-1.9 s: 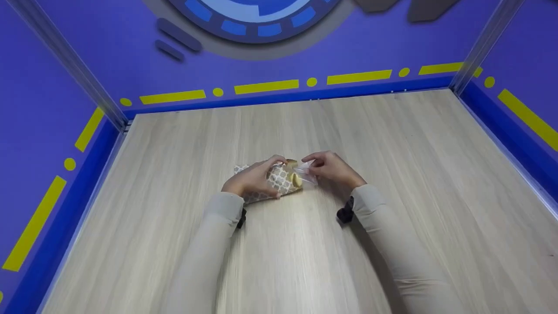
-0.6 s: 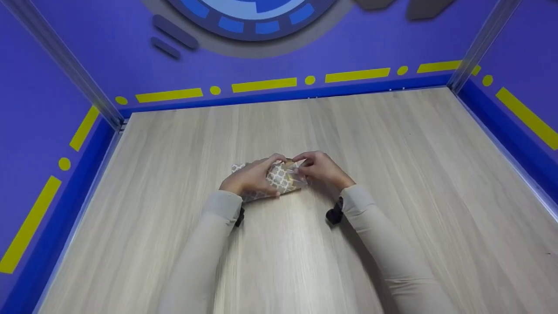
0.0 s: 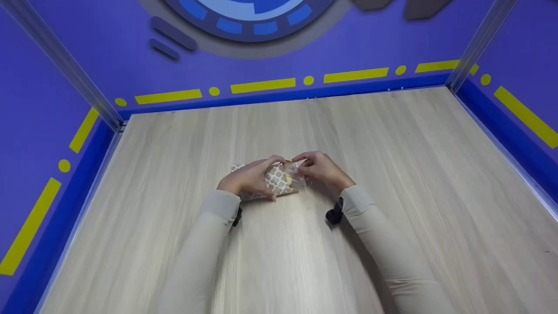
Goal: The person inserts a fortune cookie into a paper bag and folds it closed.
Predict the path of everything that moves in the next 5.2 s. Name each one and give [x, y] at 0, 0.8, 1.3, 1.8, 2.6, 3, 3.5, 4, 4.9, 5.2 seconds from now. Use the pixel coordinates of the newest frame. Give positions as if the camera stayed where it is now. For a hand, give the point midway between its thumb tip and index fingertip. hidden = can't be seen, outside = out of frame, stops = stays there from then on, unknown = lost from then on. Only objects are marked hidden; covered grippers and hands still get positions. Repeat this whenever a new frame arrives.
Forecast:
right hand: [297, 169] [292, 171] [295, 171] [296, 168] [302, 159] [298, 158] [292, 159] [289, 161] [299, 162] [301, 172]

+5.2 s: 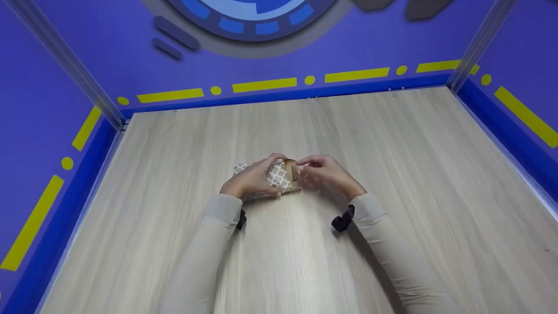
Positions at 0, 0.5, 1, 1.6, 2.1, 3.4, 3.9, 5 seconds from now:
patterned paper bag: [269, 177] [268, 177] [267, 176] [272, 176] [280, 170] [292, 172] [293, 176] [293, 182]
left hand: [287, 180] [286, 179] [285, 175] [276, 149] [274, 144] [285, 153] [284, 153] [278, 155]
right hand: [301, 171] [295, 190] [294, 187] [298, 166] [303, 154] [308, 154] [310, 151] [313, 155]

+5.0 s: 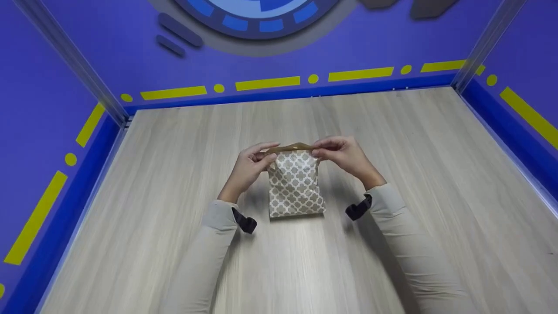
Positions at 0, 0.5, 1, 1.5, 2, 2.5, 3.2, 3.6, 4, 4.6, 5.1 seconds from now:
left hand: [281, 154] [282, 160] [282, 162] [283, 162] [284, 157] [284, 160] [290, 161] [293, 163] [290, 162] [284, 159] [282, 160]
right hand: [316, 154] [317, 157] [317, 161] [317, 160] [314, 161] [311, 158] [297, 163] [296, 164] [299, 161] [307, 157] [315, 158]

